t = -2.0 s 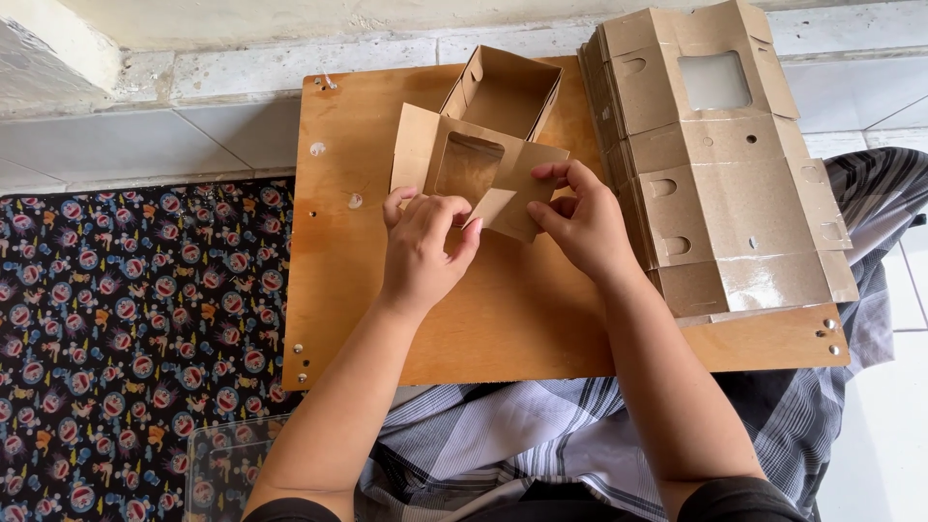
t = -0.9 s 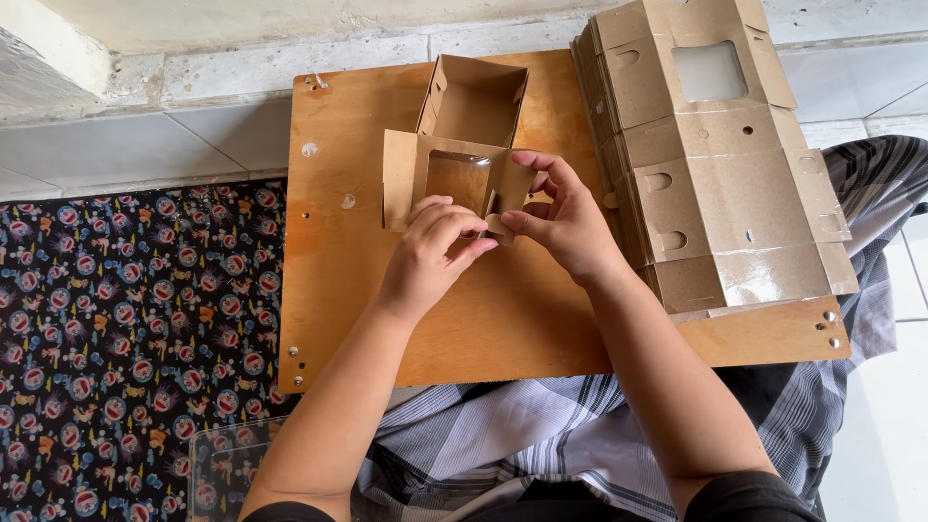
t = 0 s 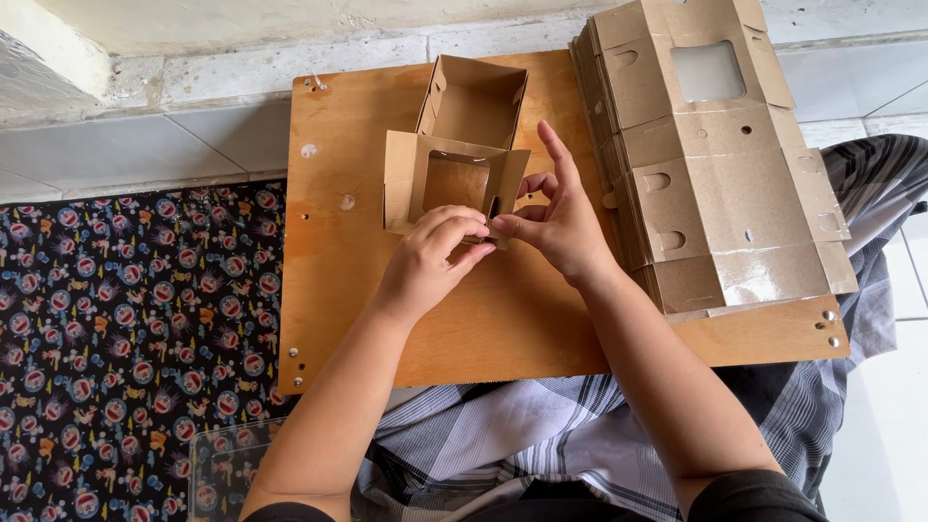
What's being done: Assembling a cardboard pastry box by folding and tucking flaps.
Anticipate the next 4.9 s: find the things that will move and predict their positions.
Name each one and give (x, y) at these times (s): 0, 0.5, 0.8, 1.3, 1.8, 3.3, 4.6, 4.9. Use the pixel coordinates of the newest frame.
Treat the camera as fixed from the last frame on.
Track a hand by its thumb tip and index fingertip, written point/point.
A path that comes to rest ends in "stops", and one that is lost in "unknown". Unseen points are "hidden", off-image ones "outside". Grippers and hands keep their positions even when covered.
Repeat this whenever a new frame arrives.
brown cardboard pastry box with window: (465, 148) (467, 144) (466, 145) (475, 138) (481, 141) (492, 216) (507, 198) (505, 202)
left hand: (492, 243)/(486, 234) (488, 237)/(484, 229) (499, 248)/(490, 237) (477, 219)/(465, 225) (435, 201)/(443, 177) (416, 173)/(421, 168) (454, 108)/(450, 126) (441, 112)/(445, 124)
right hand: (501, 221)/(550, 126) (505, 228)/(527, 152) (495, 230)/(521, 150) (493, 206)/(551, 127) (552, 161)/(577, 113) (536, 173)/(530, 141) (564, 164)/(563, 115) (569, 164)/(562, 120)

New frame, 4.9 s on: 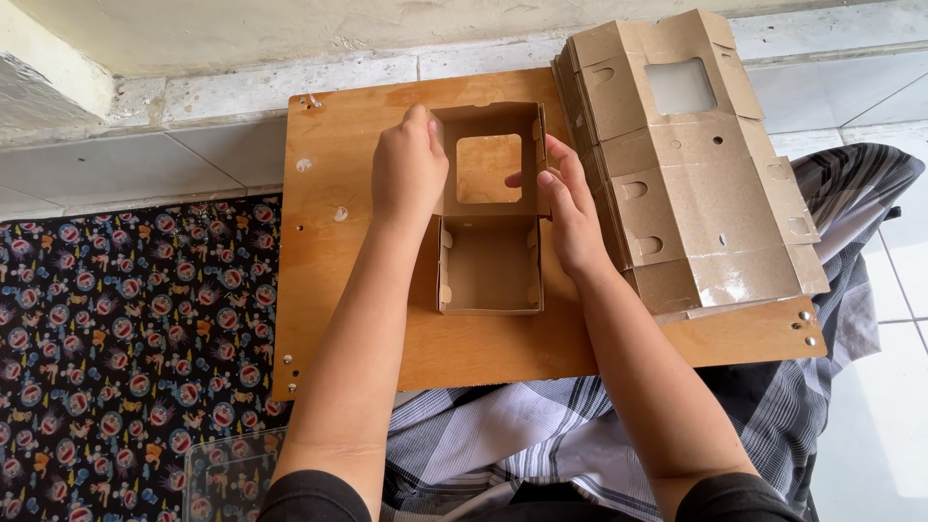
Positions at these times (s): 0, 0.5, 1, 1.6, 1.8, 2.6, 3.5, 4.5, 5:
brown cardboard pastry box with window: (489, 212) (489, 210) (488, 212) (496, 192) stops
left hand: (425, 128)/(430, 139) (433, 131)/(432, 143) (435, 130)/(426, 141) (450, 125)/(448, 120) (435, 152)/(448, 145) (441, 201)/(433, 153) (439, 208)/(435, 158) (439, 215)/(442, 160) (440, 219)/(440, 161)
right hand: (547, 174)/(540, 134) (545, 173)/(542, 132) (543, 176)/(538, 133) (562, 168)/(560, 129) (564, 164)/(554, 126) (559, 182)/(545, 133) (552, 203)/(537, 145) (551, 207)/(532, 155) (554, 211)/(536, 153)

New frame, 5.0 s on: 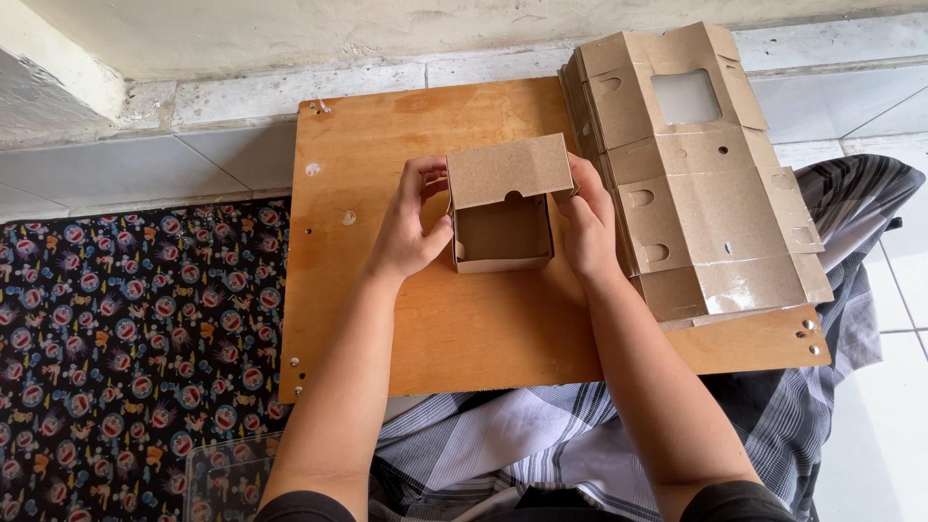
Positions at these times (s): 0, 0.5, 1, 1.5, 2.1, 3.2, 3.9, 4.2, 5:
brown cardboard pastry box with window: (506, 202) (507, 200) (505, 195) (501, 189) (502, 190) (496, 191) (496, 186) (499, 189) (506, 196)
left hand: (450, 221)/(451, 164) (449, 218)/(449, 165) (451, 216)/(447, 163) (452, 217)/(447, 164) (450, 219)/(448, 169) (430, 205)/(445, 157) (424, 198)/(438, 153) (430, 203)/(439, 156) (439, 206)/(449, 154)
right hand: (562, 214)/(546, 158) (560, 212)/(549, 152) (554, 230)/(587, 204) (496, 228)/(485, 204) (489, 238)/(495, 207) (493, 253)/(478, 191) (495, 253)/(477, 194) (498, 234)/(483, 207) (559, 191)/(555, 154)

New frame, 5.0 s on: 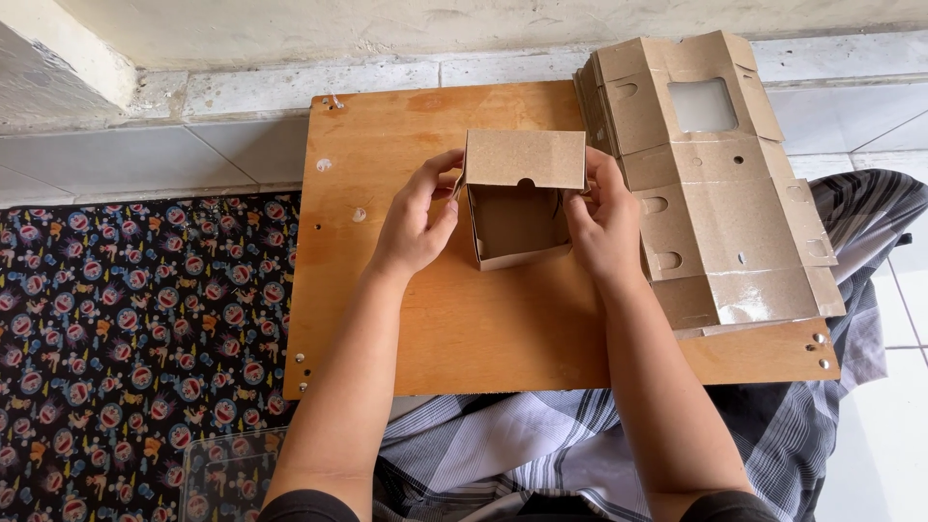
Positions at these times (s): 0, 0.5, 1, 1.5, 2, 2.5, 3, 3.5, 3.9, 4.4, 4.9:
left hand: (454, 204)/(466, 152) (459, 208)/(467, 150) (454, 214)/(468, 150) (452, 214)/(474, 170) (454, 222)/(482, 172) (451, 247)/(475, 157) (465, 248)/(469, 152) (473, 266)/(471, 164) (485, 231)/(475, 169) (487, 232)/(476, 171) (489, 239)/(477, 172)
right hand: (575, 193)/(573, 155) (579, 193)/(567, 143) (573, 199)/(562, 148) (585, 214)/(556, 166) (545, 192)/(550, 168) (508, 252)/(526, 166) (513, 251)/(531, 179) (513, 255)/(520, 173) (517, 222)/(517, 178) (532, 219)/(520, 172) (531, 223)/(527, 165)

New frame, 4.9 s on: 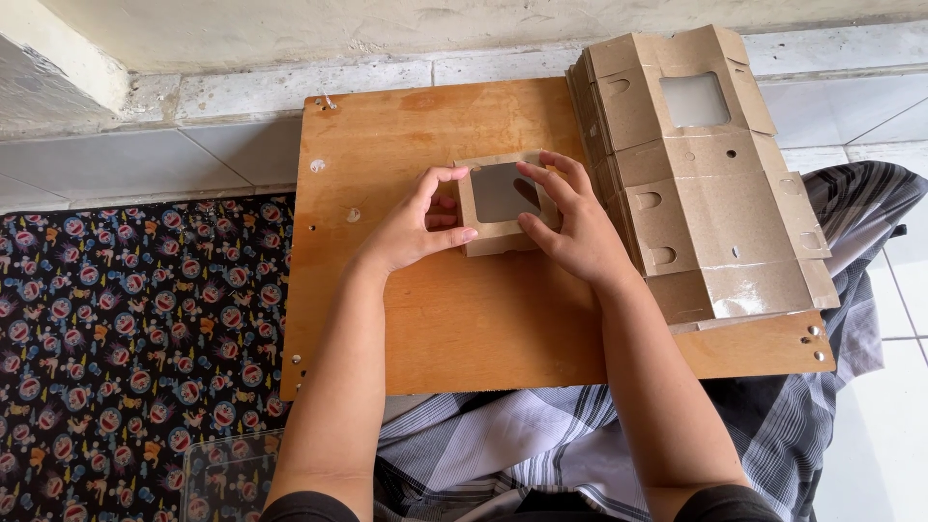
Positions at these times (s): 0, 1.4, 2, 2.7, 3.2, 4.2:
right hand: (523, 222)/(518, 165) (519, 223)/(533, 154) (525, 233)/(517, 153) (525, 240)/(509, 166) (528, 240)/(524, 161) (524, 224)/(546, 186)

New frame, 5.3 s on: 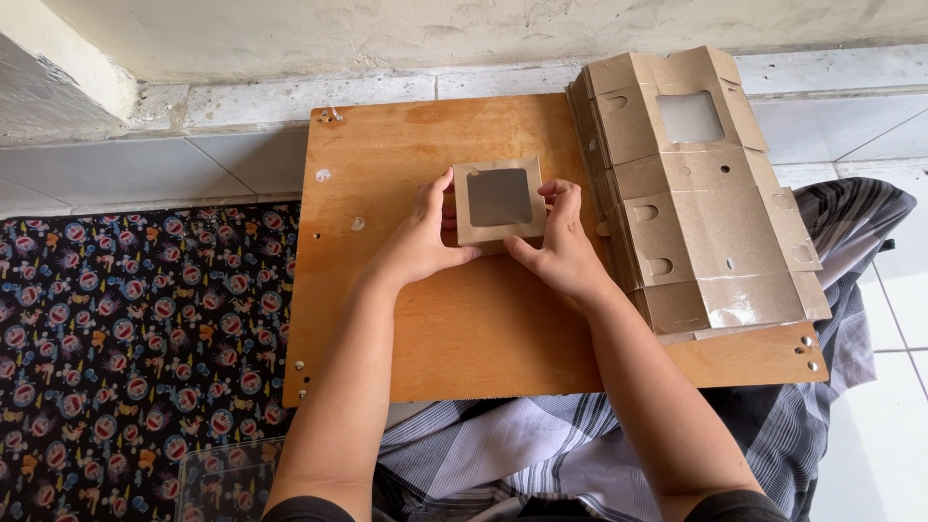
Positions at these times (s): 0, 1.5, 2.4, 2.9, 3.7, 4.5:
brown cardboard pastry box with window: (499, 204) (329, 128) (321, 124) stops
left hand: (477, 256)/(447, 169) (317, 172)/(290, 137) (303, 154)/(281, 131) (307, 154)/(287, 132) (309, 155)/(277, 131) (347, 155)/(341, 131)
right hand: (510, 243)/(542, 196) (373, 198)/(387, 133) (367, 196)/(380, 128) (370, 195)/(375, 133) (370, 195)/(374, 139) (408, 179)/(415, 119)

